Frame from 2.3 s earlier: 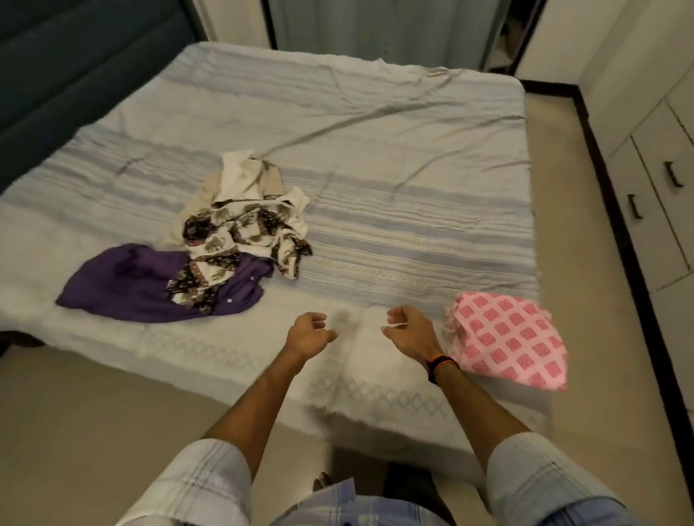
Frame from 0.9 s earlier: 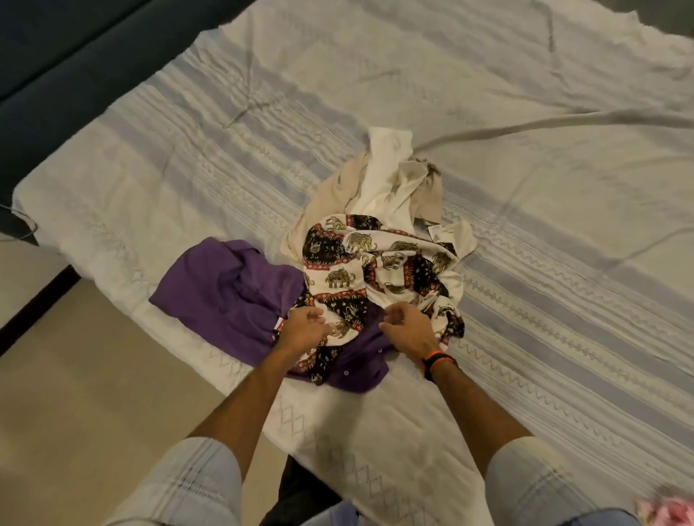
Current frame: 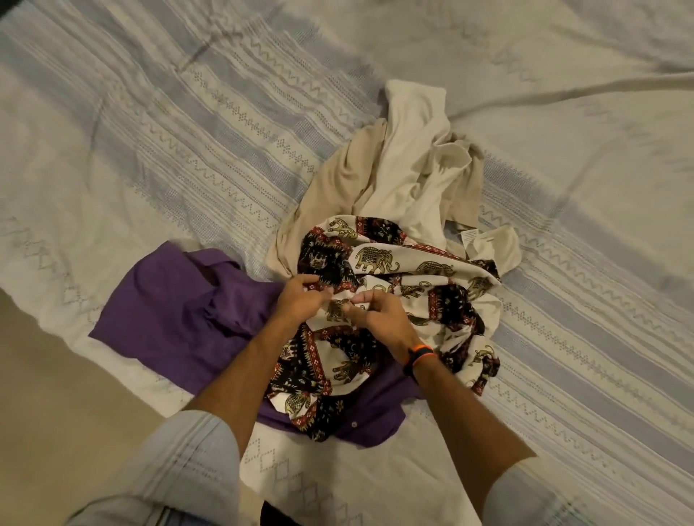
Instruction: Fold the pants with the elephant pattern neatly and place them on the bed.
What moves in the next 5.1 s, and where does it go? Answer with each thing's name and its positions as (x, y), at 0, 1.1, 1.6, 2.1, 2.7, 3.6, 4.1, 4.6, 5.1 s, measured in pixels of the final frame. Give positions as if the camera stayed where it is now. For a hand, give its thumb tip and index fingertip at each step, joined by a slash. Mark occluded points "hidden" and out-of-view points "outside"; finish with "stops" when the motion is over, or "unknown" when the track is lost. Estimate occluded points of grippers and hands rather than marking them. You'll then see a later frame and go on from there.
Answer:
elephant-pattern pants: (374, 304) (407, 523) outside outside outside outside outside outside hidden
left hand: (332, 290)/(318, 279) outside unknown
right hand: (343, 309)/(352, 306) outside/(527, 453) unknown

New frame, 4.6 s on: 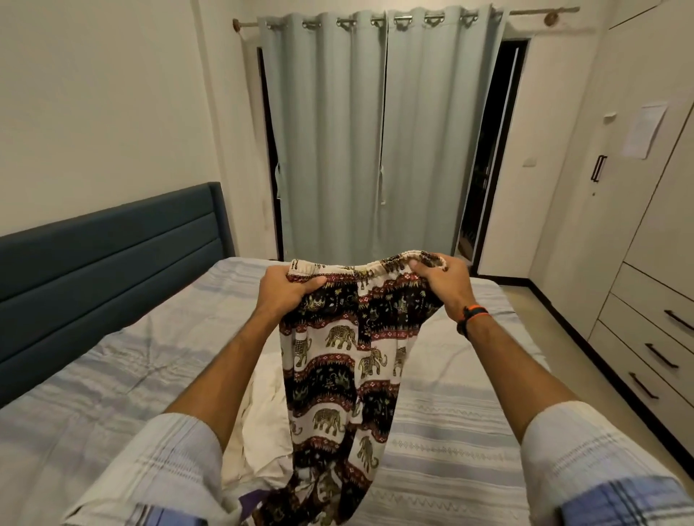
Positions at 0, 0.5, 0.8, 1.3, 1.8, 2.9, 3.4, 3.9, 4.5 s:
elephant-pattern pants: (342, 380) (368, 336) (383, 352) (383, 382) (386, 395) (392, 361) (405, 353) (429, 282) (447, 282)
left hand: (324, 279)/(314, 274) (341, 198)/(335, 198) (348, 236)/(342, 240) (351, 273)/(337, 280) (392, 299)/(394, 294) (391, 273)/(389, 277) (405, 242)/(396, 242) (420, 159)/(414, 156) (433, 154)/(424, 158)
right hand: (410, 262)/(412, 264) (447, 189)/(451, 189) (444, 230)/(449, 242) (430, 268)/(444, 281) (397, 286)/(392, 297) (436, 261)/(435, 265) (461, 244)/(454, 249) (497, 156)/(484, 153) (519, 144)/(505, 147)

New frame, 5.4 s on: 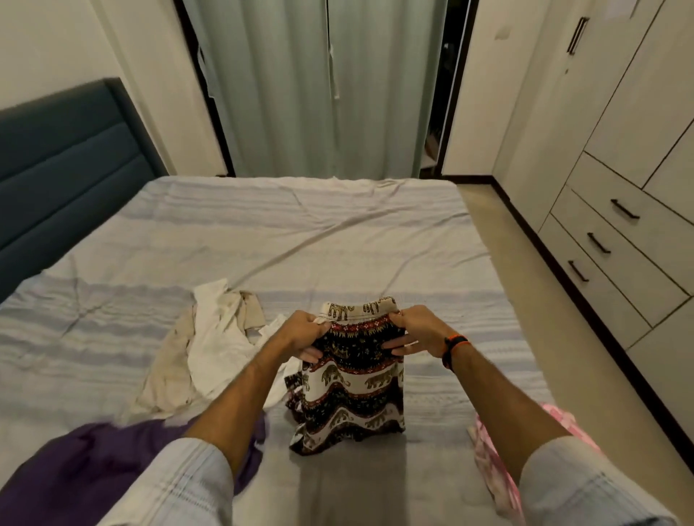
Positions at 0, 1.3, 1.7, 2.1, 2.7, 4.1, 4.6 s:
elephant-pattern pants: (351, 380) (359, 192) (368, 364) (367, 430) (368, 520) (365, 431) (364, 427)
left hand: (329, 325)/(325, 333) (320, 163)/(324, 166) (335, 420)/(337, 427) outside outside (350, 480)/(336, 456) outside
right hand: (390, 316)/(385, 326) (409, 154)/(397, 158) (414, 405)/(414, 418) outside outside (399, 461)/(408, 457) outside

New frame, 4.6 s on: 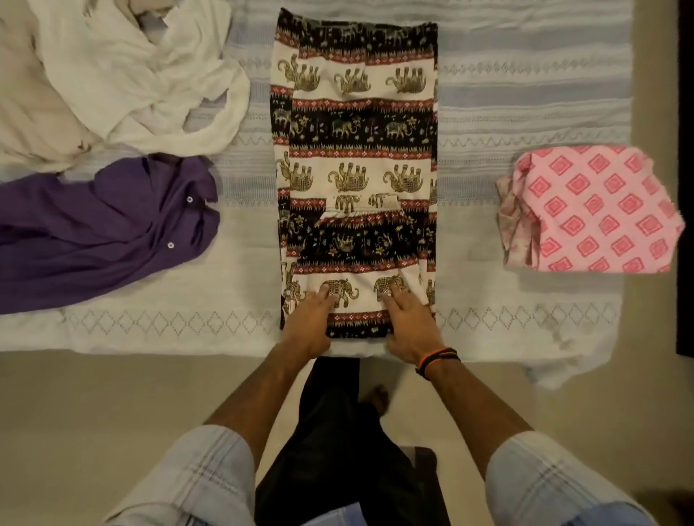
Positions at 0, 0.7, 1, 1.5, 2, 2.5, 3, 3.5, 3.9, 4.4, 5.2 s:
elephant-pattern pants: (356, 179) (358, 190) (363, 247) (368, 299) (362, 249) (360, 213) (357, 195) (357, 201) (358, 201) (360, 189) (357, 180)
left hand: (326, 337)/(335, 293) (297, 341)/(328, 309) (300, 386)/(330, 359) (297, 423)/(324, 393) (295, 306)/(311, 287) (303, 211)/(310, 204) (310, 243)/(321, 213) (311, 286)/(326, 236) (308, 269)/(333, 244) (301, 211)/(315, 196) (314, 186)/(270, 181)
right hand: (393, 332)/(386, 290) (421, 332)/(401, 306) (435, 372)/(417, 363) (447, 412)/(429, 397) (444, 307)/(425, 286) (438, 215)/(419, 208) (405, 243)/(398, 218) (405, 272)/(386, 233) (411, 265)/(395, 254) (423, 209)/(410, 199) (397, 183)/(431, 182)

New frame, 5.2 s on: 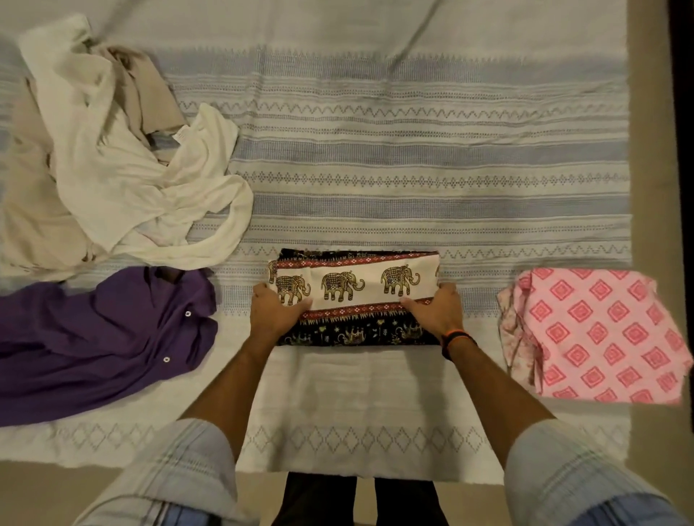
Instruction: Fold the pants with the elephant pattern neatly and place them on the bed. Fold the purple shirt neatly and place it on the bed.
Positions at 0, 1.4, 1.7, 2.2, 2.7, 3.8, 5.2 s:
elephant-pattern pants: (356, 298) (459, 322) (521, 327) (543, 318) (531, 315) (563, 289) (563, 289)
left hand: (313, 303)/(270, 291) (471, 379)/(440, 349) (569, 382)/(532, 356) (585, 353)/(536, 327) (621, 379)/(563, 342) outside (54, 416)/(60, 405)
right hand: (396, 302)/(431, 293) (591, 371)/(589, 351) outside outside (686, 379)/(681, 343) outside/(314, 503) (135, 388)/(142, 373)

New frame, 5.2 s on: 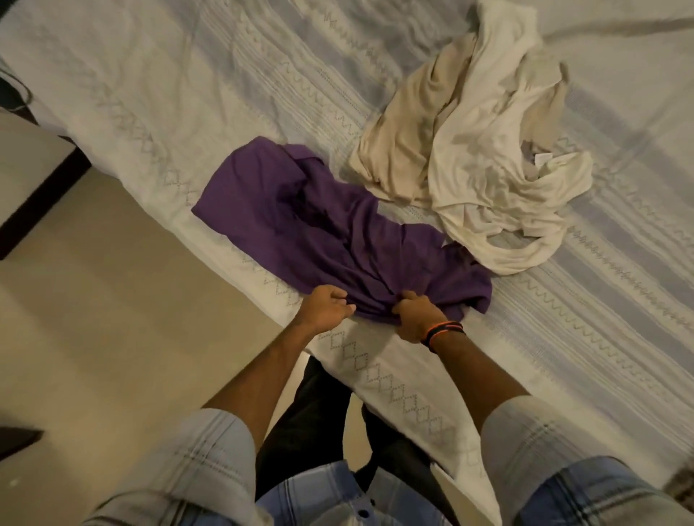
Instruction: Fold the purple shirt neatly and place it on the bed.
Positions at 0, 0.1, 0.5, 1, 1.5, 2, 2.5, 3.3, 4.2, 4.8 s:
purple shirt: (336, 239) (338, 239) (327, 231) (358, 230) (400, 197) (471, 141) (512, 209) (565, 233) (620, 214) (624, 220)
left hand: (355, 308)/(344, 296) (356, 307)/(345, 296) (380, 313)/(359, 277) (434, 272)/(424, 253) (658, 144)/(659, 179) outside (648, 260)/(650, 269) outside unknown
right hand: (401, 325)/(396, 313) (401, 323)/(399, 313) (424, 286)/(410, 283) (484, 279)/(470, 274) (633, 309)/outside outside unknown

